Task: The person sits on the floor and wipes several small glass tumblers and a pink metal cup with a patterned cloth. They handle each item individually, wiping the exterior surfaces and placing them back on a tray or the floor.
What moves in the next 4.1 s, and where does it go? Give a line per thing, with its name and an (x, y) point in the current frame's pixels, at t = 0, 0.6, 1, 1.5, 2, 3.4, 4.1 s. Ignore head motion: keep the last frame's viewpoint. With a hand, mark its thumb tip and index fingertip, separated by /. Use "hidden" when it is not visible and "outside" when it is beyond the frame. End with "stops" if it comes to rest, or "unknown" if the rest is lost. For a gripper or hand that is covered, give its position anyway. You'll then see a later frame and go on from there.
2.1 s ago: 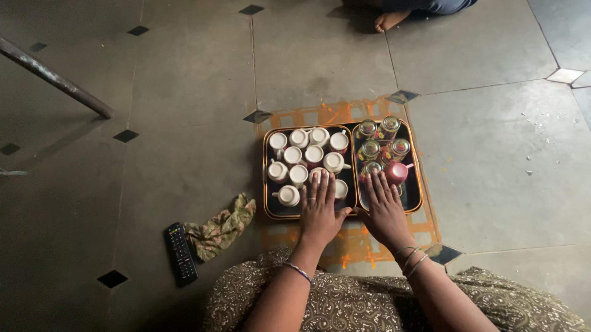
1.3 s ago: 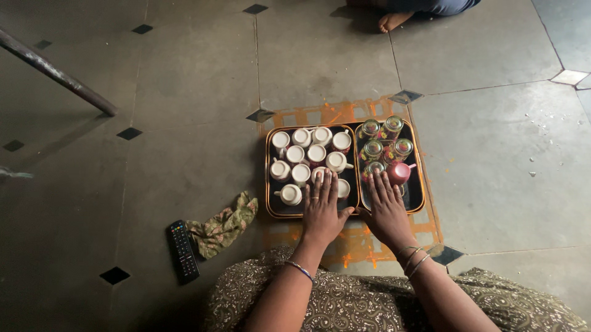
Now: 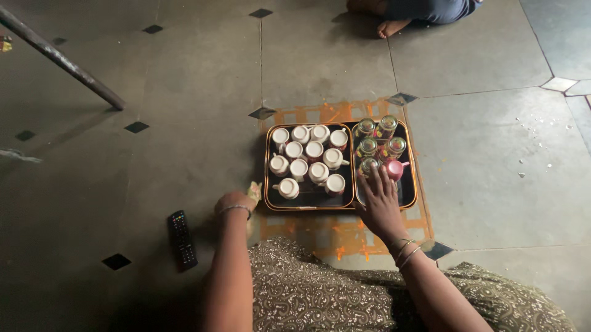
green patterned cloth: (251, 195) (347, 184) (372, 186) (418, 195) (397, 191) (359, 194) (363, 190)
floral glass tumbler: (368, 168) (368, 168) (368, 168) (363, 162) (367, 171) (359, 185) (361, 183)
left hand: (255, 199)/(245, 201) (327, 192)/(307, 179) (377, 227)/(378, 205) (372, 182)/(375, 155) (368, 178)/(352, 163) (353, 180)/(355, 163) (358, 181)/(357, 161)
right hand: (353, 204)/(359, 172) (365, 197)/(364, 184) (365, 198)/(364, 176) (409, 189)/(414, 190) (403, 190)/(403, 187) (368, 231)/(364, 185) (349, 238)/(367, 189)

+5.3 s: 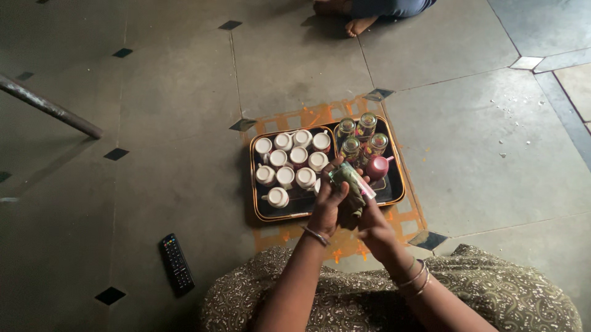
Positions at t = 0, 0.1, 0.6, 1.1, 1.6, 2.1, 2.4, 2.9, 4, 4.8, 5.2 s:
green patterned cloth: (351, 205) (364, 194) (366, 193) (378, 190) (359, 196) (352, 210) (376, 191) (358, 201) (354, 210) (397, 191) (371, 186)
floral glass tumbler: (353, 183) (353, 183) (353, 182) (353, 184) (359, 183) (355, 181) (357, 184) (359, 183) (354, 186) (334, 206) (352, 195)
left hand: (345, 184)/(342, 162) (347, 183)/(343, 162) (354, 182)/(342, 161) (352, 181)/(345, 160) (355, 187)/(344, 155) (355, 191)/(334, 152) (365, 193)/(344, 155) (356, 187)/(340, 152) (350, 183)/(341, 158) (347, 209)/(346, 166) (342, 177)/(342, 178)
right hand: (360, 236)/(353, 183) (343, 232)/(360, 184) (348, 228)/(360, 185) (346, 235)/(355, 191) (352, 238)/(360, 185) (351, 238)/(358, 188) (343, 232)/(354, 190) (353, 235)/(355, 189) (344, 231)/(356, 184) (390, 195)/(399, 178) (381, 199)/(383, 171)

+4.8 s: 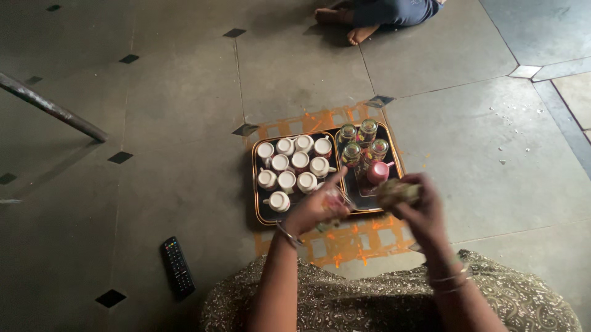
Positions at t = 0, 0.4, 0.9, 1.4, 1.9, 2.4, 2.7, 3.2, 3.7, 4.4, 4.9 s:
green patterned cloth: (395, 194) (370, 188) (375, 189) (380, 214) (373, 242) (363, 222) (371, 220) (369, 231) (371, 233) (361, 215) (377, 241)
floral glass tumbler: (332, 208) (351, 198) (364, 197) (373, 197) (370, 204) (360, 204) (363, 205) (365, 203) (369, 199) (358, 199) (381, 203)
left hand: (346, 211)/(345, 168) (341, 180)/(341, 180) (364, 196)/(355, 197) (370, 199)/(365, 196) (365, 203)/(361, 205) (362, 203)/(359, 198) (367, 207)/(364, 200) (361, 203)/(362, 205) (363, 204)/(363, 200) (358, 198)/(356, 200) (393, 218)/(384, 213)
right hand: (389, 198)/(398, 181) (379, 201)/(381, 173) (356, 218)/(369, 174) (366, 221)/(372, 175) (373, 235)/(364, 186) (351, 230)/(369, 176) (362, 228)/(369, 180) (355, 226)/(361, 182) (356, 228)/(364, 180) (349, 230)/(358, 179) (381, 201)/(372, 190)

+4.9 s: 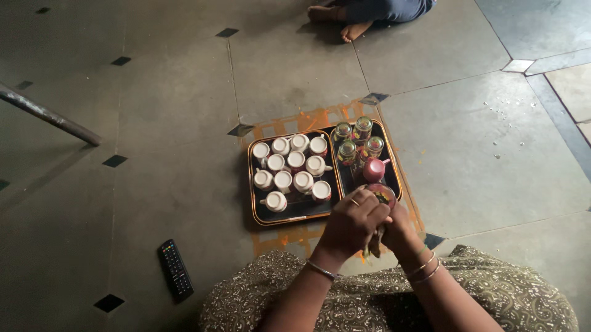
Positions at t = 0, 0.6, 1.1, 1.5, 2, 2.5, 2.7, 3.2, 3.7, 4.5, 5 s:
green patterned cloth: (375, 240) (377, 237) (367, 179) (377, 182) (374, 233) (369, 221) (380, 189) (361, 179) (357, 209) (367, 197) (363, 199)
floral glass tumbler: (379, 201) (378, 200) (370, 197) (361, 193) (368, 199) (355, 192) (351, 188) (348, 192) stops
left hand: (390, 216)/(381, 211) (392, 218)/(379, 217) (387, 212)/(373, 212) (365, 194)/(359, 193) (364, 198)/(355, 195) (380, 204)/(327, 163) (374, 199)/(342, 164) (354, 197)/(353, 169) (348, 192)/(357, 174) (348, 196)/(351, 177) (350, 197)/(350, 178)
right hand: (379, 199)/(369, 189) (379, 199)/(368, 189) (383, 188)/(366, 178) (387, 192)/(387, 175) (384, 197)/(362, 182) (383, 193)/(362, 191) (391, 183)/(377, 184) (353, 214)/(355, 201) (421, 197)/(350, 187) (338, 258)/(350, 198) (336, 257)/(347, 199)

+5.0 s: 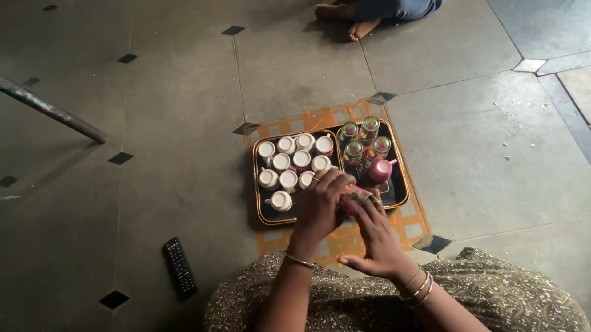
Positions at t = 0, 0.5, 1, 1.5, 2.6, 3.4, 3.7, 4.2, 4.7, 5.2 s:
green patterned cloth: (366, 199) (364, 200) (366, 198) (368, 200) hidden hidden hidden hidden (395, 200) (355, 192)
floral glass tumbler: (352, 197) (348, 196) (355, 193) (343, 192) (408, 172) (431, 174) (431, 177) (421, 176) stops
pink metal cup: (380, 170) (380, 170) (380, 170) (380, 170) (380, 170) (380, 170) (380, 170) (370, 178) (345, 189) hidden
left hand: (352, 198)/(353, 178) (338, 194)/(344, 174) (346, 197)/(351, 178) (352, 196)/(343, 176) (372, 203)/(353, 164) (370, 214)/(359, 194) (370, 213)/(359, 195) (362, 206)/(352, 193) (349, 172)/(351, 177) (335, 175)/(365, 169)
right hand: (338, 258)/(350, 200) (334, 255)/(346, 202) (344, 237)/(345, 202) (377, 217)/(380, 205) (422, 190)/(426, 183) (434, 184)/(441, 183) (432, 180)/(439, 161) (379, 177)/(376, 163) (384, 170)/(382, 164) (342, 206)/(343, 187)

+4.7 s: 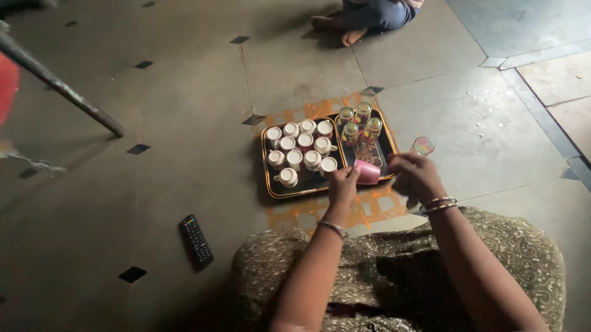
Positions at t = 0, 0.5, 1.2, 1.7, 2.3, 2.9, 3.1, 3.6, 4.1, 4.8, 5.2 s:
green patterned cloth: (406, 187) (372, 179) (384, 188) (386, 193) (396, 184) (407, 182) (418, 217) (408, 183) (409, 177) (414, 199) (423, 215)
pink metal cup: (367, 172) hidden hidden hidden hidden hidden (429, 186) (420, 179) (411, 172) (416, 176) (422, 192)
left hand: (359, 168)/(360, 174) (347, 170)/(374, 164) (360, 189)/(383, 179) (360, 203)/(383, 195) (371, 203)/(391, 189) (377, 201)/(394, 186) (408, 212)/(410, 203) (365, 197)/(394, 184) (363, 193)/(398, 182) (394, 195)/(399, 186) (407, 207)/(405, 201)
right hand: (393, 160)/(390, 156) (361, 193)/(360, 176) (382, 191)/(385, 170) (376, 216)/(377, 194) (385, 210)/(383, 185) (384, 208)/(392, 179) (403, 209)/(395, 180) (394, 214)/(386, 187) (386, 213)/(393, 182) (421, 183)/(413, 173) (420, 186)/(402, 188)

